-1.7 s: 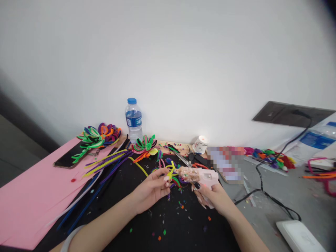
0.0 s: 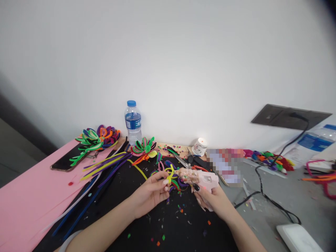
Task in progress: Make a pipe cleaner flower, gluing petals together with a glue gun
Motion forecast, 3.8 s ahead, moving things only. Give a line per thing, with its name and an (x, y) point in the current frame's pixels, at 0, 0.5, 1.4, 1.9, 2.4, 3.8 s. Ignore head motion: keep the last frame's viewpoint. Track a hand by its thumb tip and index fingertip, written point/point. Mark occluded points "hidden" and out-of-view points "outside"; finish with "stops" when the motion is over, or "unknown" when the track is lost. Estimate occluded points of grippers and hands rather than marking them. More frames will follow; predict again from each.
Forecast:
pale pink glue gun: (203, 181) (210, 177) (251, 176) (259, 184) stops
small coiled yellow pipe cleaner petal: (170, 176) (170, 177) (171, 179) (175, 188) (174, 184) (175, 185)
left hand: (165, 181)/(165, 174) (164, 179)/(164, 174) (166, 181)/(166, 175) (170, 190)/(170, 186) (168, 183)/(168, 179) (171, 187)/(171, 180)
right hand: (191, 183)/(193, 191) (197, 176)/(191, 166) (251, 180)/(255, 181) (184, 173)/(179, 172) (180, 175)/(184, 180) (180, 174)/(183, 182)

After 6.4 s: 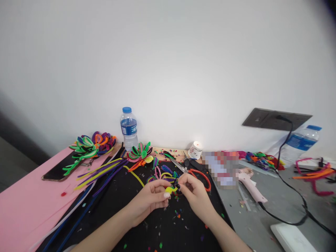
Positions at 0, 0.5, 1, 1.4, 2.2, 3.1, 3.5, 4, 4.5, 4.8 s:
small coiled yellow pipe cleaner petal: (171, 190) (170, 197) (169, 197) (169, 193) (168, 189) (167, 186) (169, 188) (169, 188) (168, 188) (167, 185)
left hand: (166, 193)/(168, 185) (166, 195)/(167, 192) (167, 199)/(167, 194) (165, 193)/(165, 189) (165, 188)/(164, 186) (164, 185)/(164, 182) (166, 188)/(166, 186) (164, 188)/(165, 186) (165, 186)/(165, 184) (162, 183)/(163, 180)
right hand: (177, 182)/(178, 187) (175, 187)/(177, 191) (174, 187)/(177, 192) (175, 186)/(176, 190) (174, 186)/(176, 190) (171, 185)/(173, 190) (172, 183)/(171, 195) (170, 187)/(172, 193) (170, 186)/(172, 191) (169, 187)/(171, 194)

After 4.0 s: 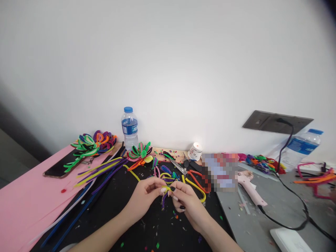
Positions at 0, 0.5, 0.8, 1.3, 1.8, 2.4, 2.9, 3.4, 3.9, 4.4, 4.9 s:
left hand: (163, 188)/(164, 186) (163, 186)/(164, 184) (160, 182)/(161, 180) (160, 183)/(161, 181) (162, 184)/(163, 183) (163, 185)/(163, 184) (163, 187)/(164, 181) (165, 190)/(165, 179) (165, 191)/(165, 179) (163, 185)/(163, 183) (163, 186)/(164, 180)
right hand: (169, 187)/(170, 193) (168, 186)/(170, 191) (167, 187)/(169, 194) (165, 190)/(165, 197) (166, 188)/(166, 194) (167, 189)/(168, 194) (171, 185)/(174, 189) (172, 182)/(175, 189) stops

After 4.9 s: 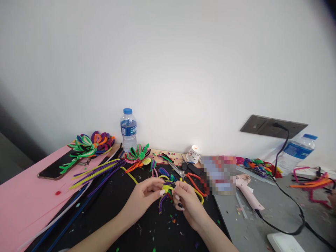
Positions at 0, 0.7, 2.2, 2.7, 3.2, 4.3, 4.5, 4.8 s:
pale pink glue gun: (245, 189) (245, 189) (245, 189) (243, 184) hidden (192, 188) stops
small coiled yellow pipe cleaner petal: (166, 188) (164, 192) (162, 188) (162, 184) (161, 182) (164, 184) stops
left hand: (161, 189)/(162, 183) (162, 194)/(163, 190) (160, 187)/(160, 184) (158, 184)/(159, 180) (156, 182)/(156, 176) (156, 186)/(157, 178) stops
right hand: (170, 185)/(174, 192) (167, 188)/(170, 195) (202, 169)/(201, 172) (239, 187)/(246, 185) unknown

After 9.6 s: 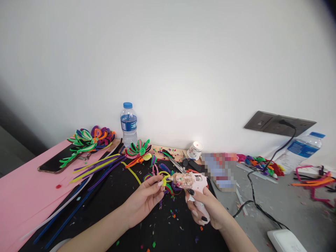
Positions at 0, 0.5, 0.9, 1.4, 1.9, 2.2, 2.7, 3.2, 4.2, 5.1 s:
pale pink glue gun: (195, 185) (194, 185) (194, 186) (194, 187) (194, 186) (193, 187) (194, 186) (214, 173) hidden (244, 181)
right hand: (187, 189)/(186, 196) (186, 189)/(184, 196) (186, 189)/(184, 197) (188, 191)/(186, 197) (186, 191)/(185, 198) (185, 192)/(184, 199) (186, 190)/(185, 197) (204, 174)/(203, 180) unknown

